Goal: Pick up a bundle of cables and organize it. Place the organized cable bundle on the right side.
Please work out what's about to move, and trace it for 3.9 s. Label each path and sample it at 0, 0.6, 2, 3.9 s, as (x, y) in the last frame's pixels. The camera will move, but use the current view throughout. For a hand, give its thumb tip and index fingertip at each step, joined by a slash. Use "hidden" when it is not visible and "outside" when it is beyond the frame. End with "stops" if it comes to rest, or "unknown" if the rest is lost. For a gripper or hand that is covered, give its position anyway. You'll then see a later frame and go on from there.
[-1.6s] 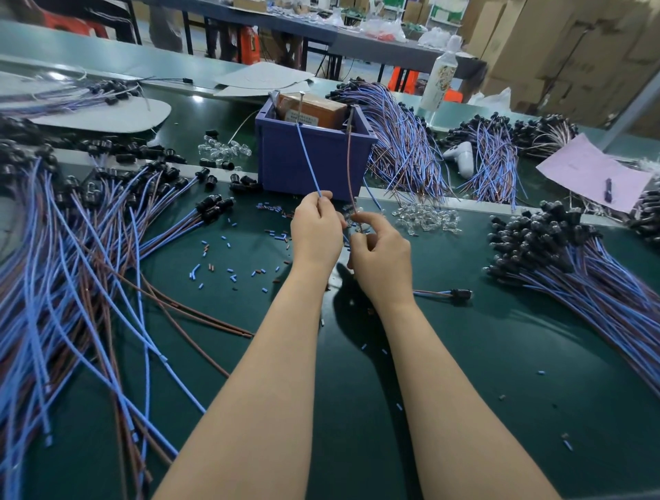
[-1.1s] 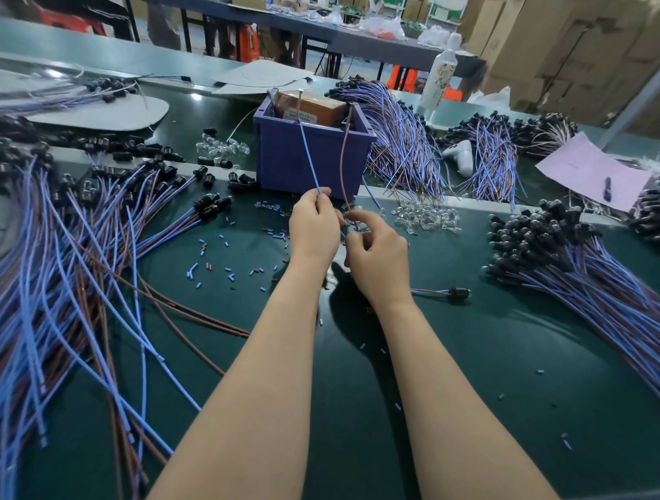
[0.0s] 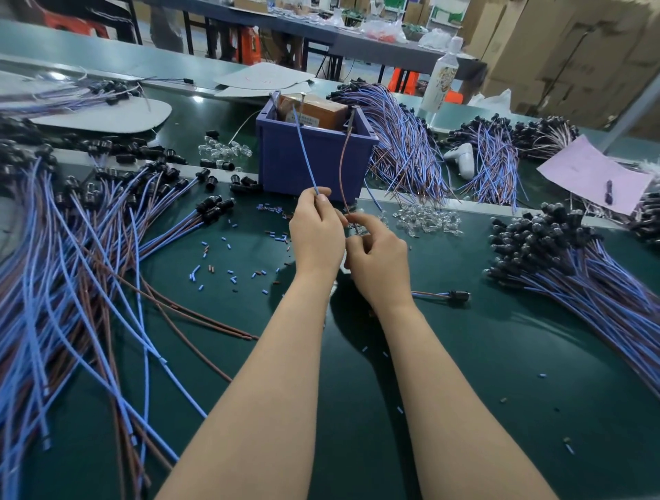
blue and brown cable with black lamp socket: (352, 221) (352, 221) (651, 233) hidden
left hand: (318, 194)/(332, 194) (320, 194)/(329, 189) (591, 206)/(625, 233) (254, 136)/(263, 137)
right hand: (355, 237)/(343, 216) (354, 238)/(342, 217) outside (269, 208)/(264, 214)

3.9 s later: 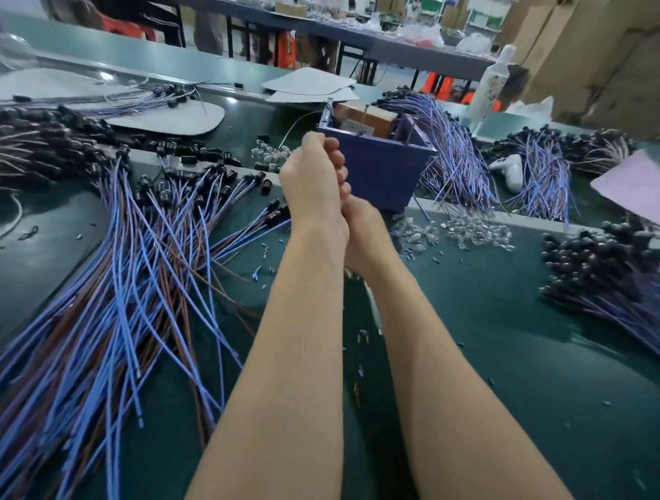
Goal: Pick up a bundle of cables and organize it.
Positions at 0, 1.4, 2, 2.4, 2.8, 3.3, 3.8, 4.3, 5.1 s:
blue and brown cable with black lamp socket: hidden (405, 231) (435, 248) (420, 229) (402, 234) (426, 227) (409, 228) (406, 228) (414, 247)
left hand: (325, 146)/(335, 148) (388, 206)/(409, 217) (315, 199)/(339, 198) (411, 212)/(420, 223) (376, 203)/(385, 205) (392, 211)/(409, 223) (380, 203)/(397, 210) (377, 202)/(393, 209) (411, 188)/(429, 194)
right hand: (327, 215)/(321, 220) (407, 231)/(399, 241) (423, 242)/(415, 251) (420, 227)/(410, 235) (404, 235)/(399, 241) (427, 225)/(421, 229) (410, 232)/(406, 212) (410, 231)/(404, 213) (410, 226)/(398, 230)

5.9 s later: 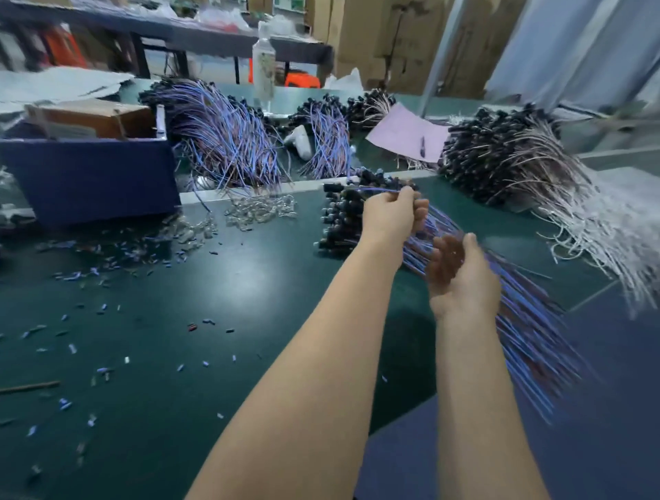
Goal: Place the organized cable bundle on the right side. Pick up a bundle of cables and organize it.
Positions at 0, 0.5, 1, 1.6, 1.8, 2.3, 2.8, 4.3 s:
blue and brown cable with black lamp socket: (430, 211) (419, 237) hidden hidden hidden hidden hidden hidden
blue and brown cable with black lamp socket: hidden hidden hidden hidden hidden (82, 235) (169, 210) (191, 221)
left hand: (406, 195)/(418, 202) (387, 225)/(402, 232) outside outside outside (100, 187)/(119, 220) (137, 211)/(151, 207) (56, 230)/(89, 222)
right hand: (465, 232)/(447, 236) (434, 253)/(427, 246) (92, 217)/(67, 209) outside outside (136, 162)/(144, 153) (228, 189)/(224, 199) (206, 211)/(197, 220)

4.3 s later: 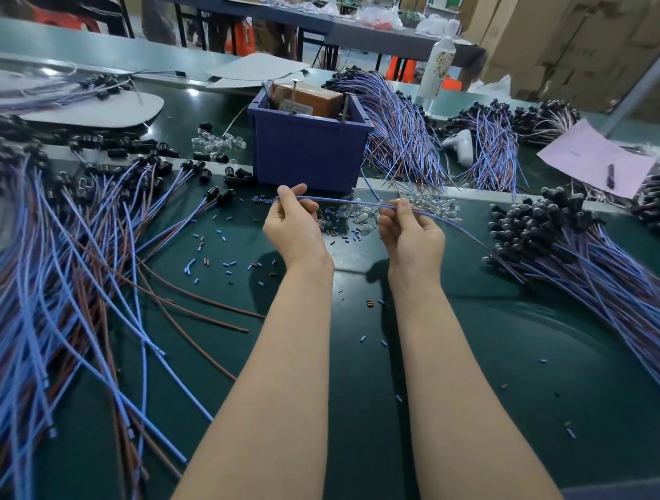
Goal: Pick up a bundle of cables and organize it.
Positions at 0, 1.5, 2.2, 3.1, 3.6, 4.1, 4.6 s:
blue and brown cable with black lamp socket: (387, 206) (349, 208) (362, 214) (351, 210) (351, 211) stops
left hand: (284, 188)/(310, 188) (328, 183)/(341, 194) (324, 186)/(332, 187) stops
right hand: (397, 199)/(392, 206) (354, 200)/(345, 206) (381, 205)/(378, 201) (354, 219)/(345, 205) (354, 221)/(344, 205) stops

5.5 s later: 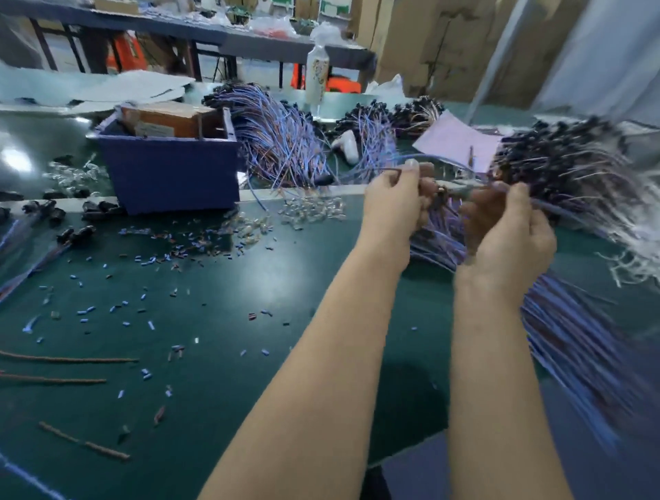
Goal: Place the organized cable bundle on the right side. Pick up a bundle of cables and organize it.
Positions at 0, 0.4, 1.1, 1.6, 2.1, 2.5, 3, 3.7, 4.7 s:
blue and brown cable with black lamp socket: (454, 171) (487, 260) hidden hidden hidden hidden hidden hidden hidden
blue and brown cable with black lamp socket: hidden hidden hidden hidden outside (115, 248) (228, 208) (260, 206) (260, 220)
left hand: (407, 164)/(426, 177) (456, 247)/(457, 251) (252, 178)/(261, 177) outside outside (164, 171)/(199, 221) (202, 207)/(203, 212) (188, 216)/(202, 218) (197, 208)/(212, 209)
right hand: (517, 184)/(491, 190) (517, 273)/(506, 275) (282, 209)/(274, 204) (4, 279)/(17, 281) outside/(1, 274) (207, 141)/(194, 153) (261, 199)/(253, 207) (259, 206)/(253, 212) (227, 221)/(230, 212)

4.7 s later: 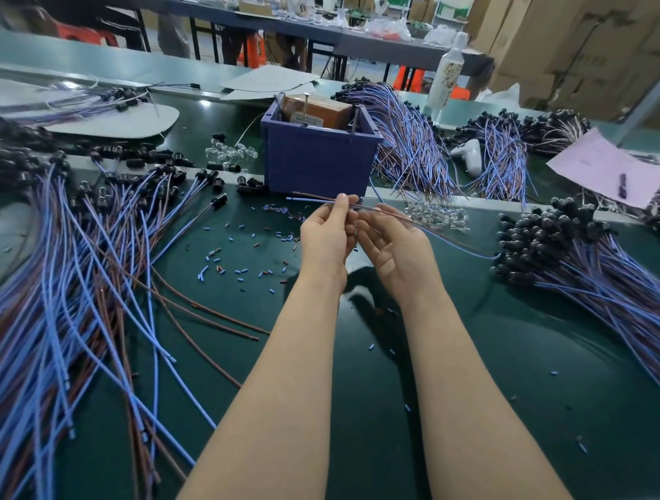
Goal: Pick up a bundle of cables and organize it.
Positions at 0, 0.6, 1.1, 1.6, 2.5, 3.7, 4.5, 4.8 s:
blue and brown cable with black lamp socket: (402, 219) (405, 214) (430, 218) (405, 226) (351, 225) (369, 238) (368, 234) (372, 228)
left hand: (345, 197)/(361, 201) (306, 193)/(326, 197) (262, 204)/(276, 197) (364, 195)/(372, 201) (293, 196)/(305, 204) (338, 210)/(344, 212) (338, 209)/(343, 204) (337, 212)/(342, 207)
right hand: (369, 214)/(374, 206) (384, 205)/(375, 210) (416, 209)/(408, 213) (381, 210)/(371, 211) (372, 196)/(369, 180) (398, 224)/(392, 221) (396, 221)/(394, 220) (382, 217)/(372, 205)

